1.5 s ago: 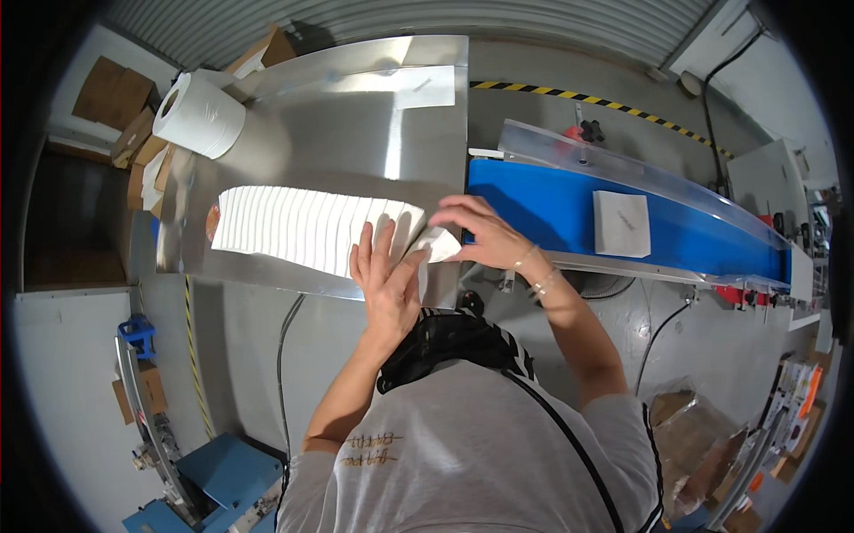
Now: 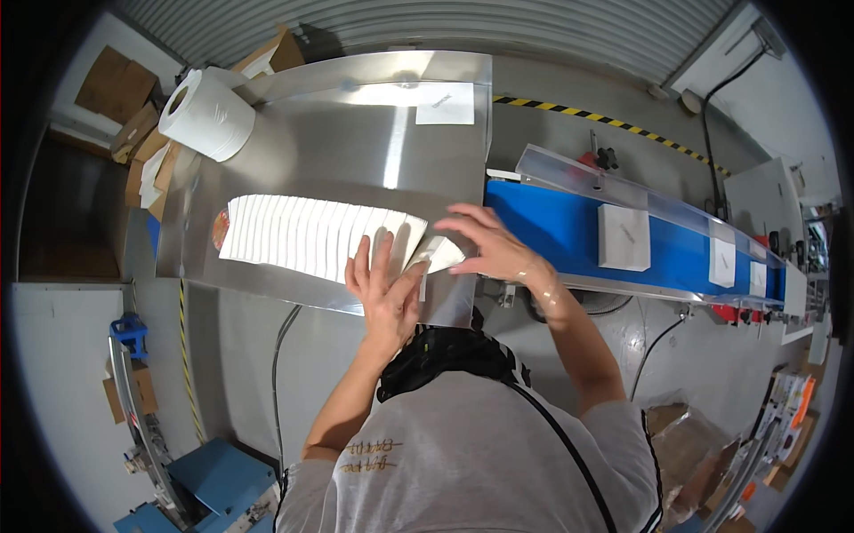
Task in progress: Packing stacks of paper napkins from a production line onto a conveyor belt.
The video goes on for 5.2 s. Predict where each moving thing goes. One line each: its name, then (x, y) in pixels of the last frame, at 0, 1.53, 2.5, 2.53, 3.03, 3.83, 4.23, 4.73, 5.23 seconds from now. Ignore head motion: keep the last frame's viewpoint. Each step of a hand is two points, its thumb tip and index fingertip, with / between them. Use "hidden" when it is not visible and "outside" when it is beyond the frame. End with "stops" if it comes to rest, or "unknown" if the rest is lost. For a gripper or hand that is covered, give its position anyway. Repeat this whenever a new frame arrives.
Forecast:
white napkin stack: (440, 253) (726, 269) (726, 269) (726, 269) (726, 269) hidden hidden hidden hidden
white napkin stack: hidden (391, 249) (700, 241) (700, 241) (700, 241) (700, 241) (700, 241) (700, 241) hidden
white napkin stack: hidden hidden (363, 251) (382, 251) (703, 246) stops
white napkin stack: hidden hidden hidden hidden (339, 240) (664, 227) stops
white napkin stack: hidden hidden hidden hidden hidden (277, 221) (474, 213) (622, 218) (622, 218)
white napkin stack: hidden hidden hidden hidden hidden hidden hidden (285, 219) (508, 214)
left hand: (412, 280)/(419, 259) (386, 271)/(383, 257) (374, 264)/(369, 242) (370, 263)/(362, 239) (371, 265)/(369, 246) (363, 261)/(361, 244) (349, 255)/(343, 234) (352, 257)/(339, 228) (338, 254)/(337, 234)
right hand: (462, 263)/(452, 228) (436, 253)/(431, 231) (431, 244)/(430, 221) (442, 235)/(444, 219) (445, 245)/(438, 210) (418, 243)/(412, 210) (520, 206)/(532, 210) (396, 244)/(391, 217) (514, 204)/(535, 185)

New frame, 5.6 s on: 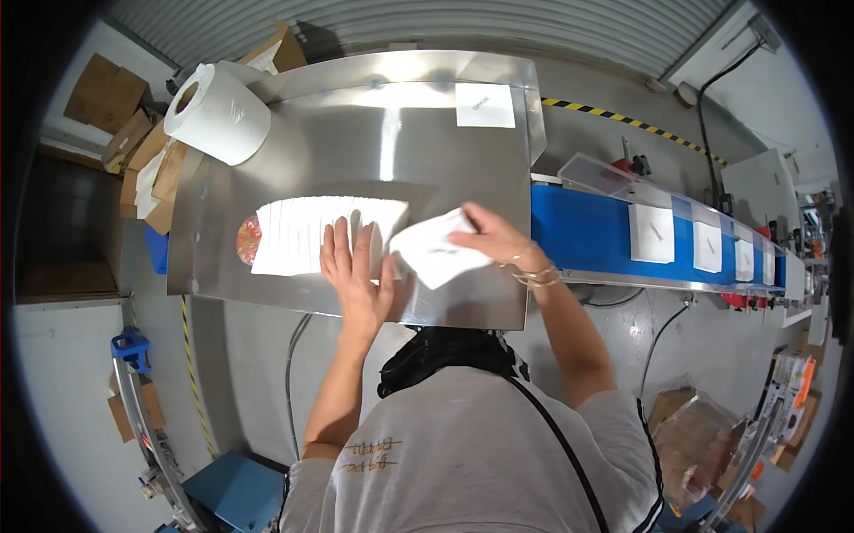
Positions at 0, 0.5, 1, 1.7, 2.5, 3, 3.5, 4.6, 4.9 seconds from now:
white napkin stack: (438, 248) (750, 265) (750, 265) (750, 265) (750, 265) (750, 265) (750, 265) hidden hidden
white napkin stack: hidden (371, 225) (547, 216) (708, 250) (708, 250) (708, 250) (708, 250) hidden hidden
white napkin stack: hidden hidden hidden (477, 229) (699, 248) stops
white napkin stack: hidden hidden hidden hidden (466, 228) (613, 232) stops
white napkin stack: hidden hidden hidden hidden hidden (356, 235) (556, 213) (677, 238) (677, 238)
left hand: (391, 257)/(375, 229) (382, 263)/(387, 247) (364, 254)/(364, 233) (356, 251)/(347, 226) (342, 250)/(337, 228) (352, 254)/(354, 239) (328, 251)/(328, 233) (324, 251)/(325, 236) (322, 248)/(310, 227)
right hand: (454, 238)/(452, 217) (487, 231)/(488, 192) (561, 214)/(576, 202) (503, 208)/(502, 207) (506, 218)/(508, 203) (407, 243)/(398, 208) (572, 211)/(582, 195) (483, 207)/(492, 178) (378, 231)/(378, 214)

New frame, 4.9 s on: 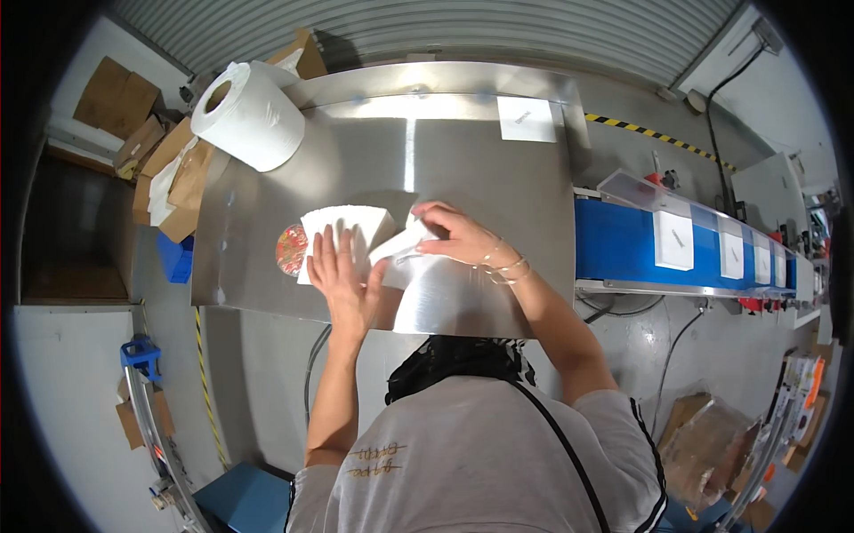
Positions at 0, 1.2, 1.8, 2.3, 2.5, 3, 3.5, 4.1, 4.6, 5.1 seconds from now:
white napkin stack: (403, 241) (766, 272) (766, 272) (766, 272) (766, 272) hidden hidden hidden hidden hidden
white napkin stack: hidden (554, 229) (664, 248) (664, 248) (664, 248) (664, 248) (664, 248) (664, 248) (664, 248) hidden
white napkin stack: hidden hidden (364, 255) (599, 217) (783, 280) stops
white napkin stack: hidden hidden hidden hidden (339, 248) (409, 248) (632, 232) (718, 254) stops
white napkin stack: hidden hidden hidden hidden hidden hidden (548, 280) (548, 279) (632, 246) (736, 259)
white napkin stack: hidden hidden hidden hidden hidden (317, 236) (574, 277) (571, 278) (564, 268) (757, 313)
left hand: (369, 261)/(356, 239) (339, 262)/(337, 243) (359, 260)/(344, 236) (337, 265)/(336, 245) (342, 267)/(345, 250) (328, 261)/(307, 243) (481, 291)/(475, 268) (473, 294)/(489, 272) (463, 279)/(461, 264) (594, 267)/(592, 257)
right hand: (425, 243)/(424, 226) (567, 211)/(572, 214) (393, 246)/(385, 222) (608, 209)/(624, 199) (455, 236)/(453, 201) (415, 225)/(419, 215) (637, 218)/(647, 214) (530, 287)/(530, 247) (629, 227)/(631, 229) (646, 249)/(627, 229)

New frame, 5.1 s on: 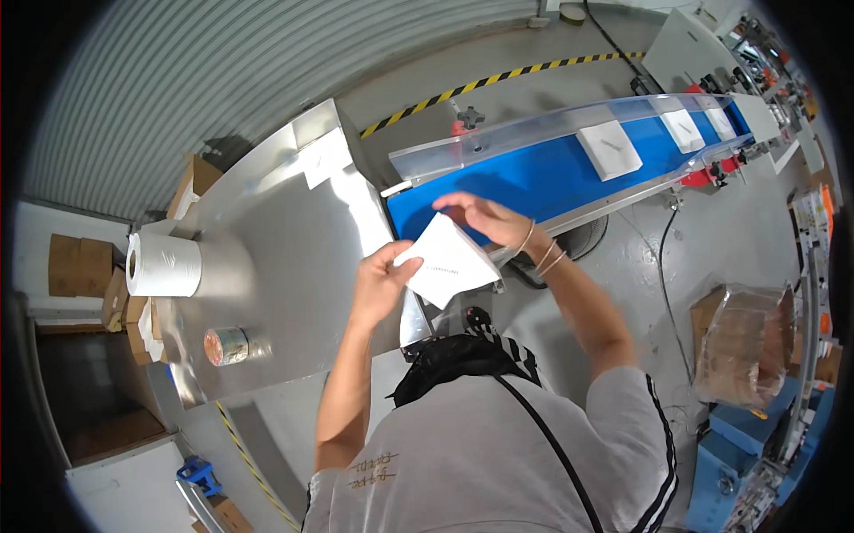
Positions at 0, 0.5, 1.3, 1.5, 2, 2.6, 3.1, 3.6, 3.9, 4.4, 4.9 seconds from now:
white napkin stack: (447, 261) (538, 184) (664, 352) (664, 352) hidden hidden hidden hidden hidden hidden hidden
left hand: (417, 261)/(415, 251) (419, 257)/(418, 247) (433, 311)/(436, 300) (462, 361)/(469, 349) outside outside/(576, 516) outside/(579, 522) outside/(579, 532) outside outside/(577, 525) outside/(574, 519)
right hand: (466, 212)/(444, 202) (542, 170)/(555, 155) (496, 450)/(510, 447) (522, 512)/(533, 515) outside outside outside outside outside outside outside

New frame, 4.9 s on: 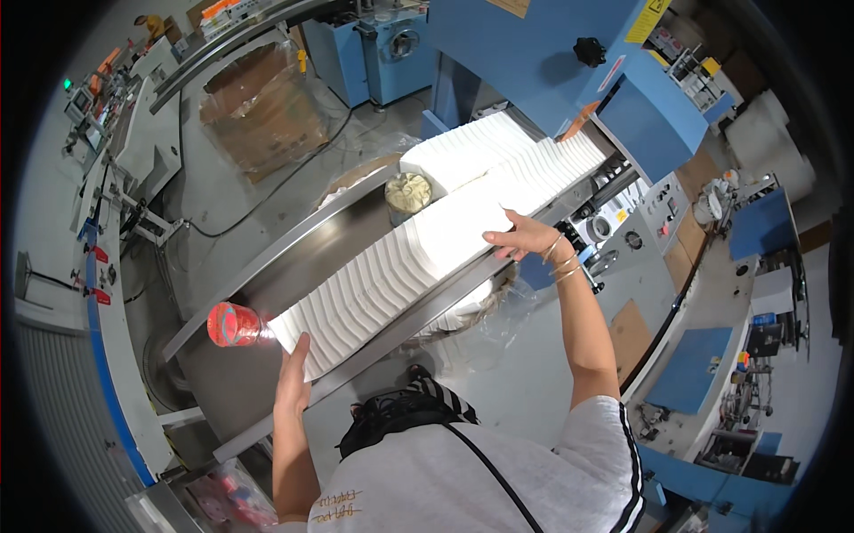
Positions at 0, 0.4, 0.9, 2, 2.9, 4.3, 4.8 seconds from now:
long row of white napkins: (394, 277) (388, 276) (310, 331) (320, 279) (312, 290) (258, 353) (205, 385)
red can: (236, 325) (236, 325) (236, 325) (225, 290) (457, 216) (420, 260) (420, 260)
left hand: (300, 338)/(293, 328) (320, 333)/(295, 325) (245, 385)/(246, 373) (248, 368)/(245, 351) (231, 375)/(235, 365) (217, 382)/(222, 363) (194, 422)/(189, 407)
right hand: (484, 233)/(501, 218) (477, 229)/(497, 214) (383, 301)/(404, 257) (233, 314)/(237, 250) (441, 234)/(460, 193) (330, 300)/(342, 285) (245, 331)/(258, 298)

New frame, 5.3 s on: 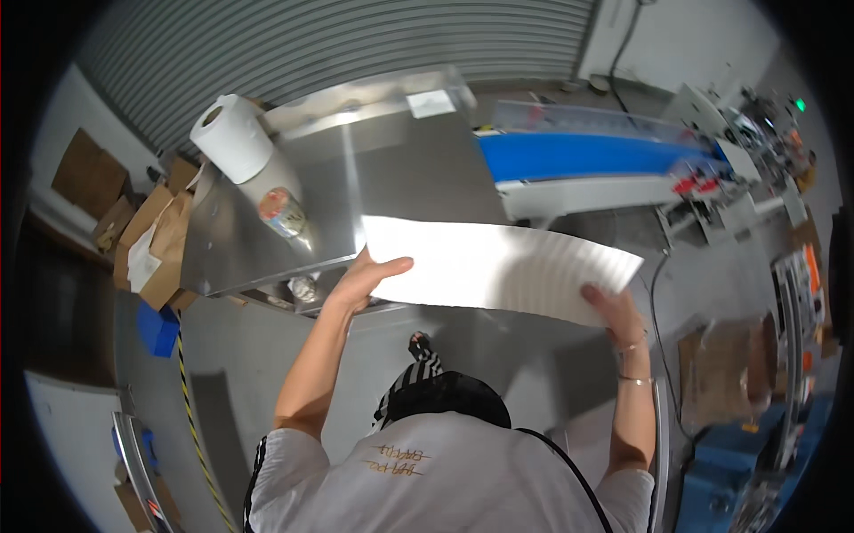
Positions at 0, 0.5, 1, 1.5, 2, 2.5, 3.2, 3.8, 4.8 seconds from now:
long row of white napkins: (496, 266) (377, 190) (395, 187) (409, 190) (381, 179) stops
white napkin stack: hidden hidden hidden hidden hidden (489, 140) (521, 152) (600, 130) (600, 130)
white napkin stack: hidden hidden hidden hidden hidden hidden hidden (487, 143) (612, 120)
left hand: (413, 261)/(404, 237) (324, 232)/(319, 260) (472, 228)/(481, 238) (525, 220)/(519, 214) (498, 189)/(493, 187) (475, 190)/(468, 167) (461, 190)/(452, 168) (462, 189)/(451, 169) (451, 186)/(441, 164)
right hand: (586, 290)/(587, 268) (417, 133)/(428, 139) (332, 164)/(334, 149) (333, 190)/(308, 180) (492, 182)/(469, 159) (482, 180)/(467, 162) (523, 147)/(525, 159) (484, 184)/(470, 169) (479, 187)/(466, 175)

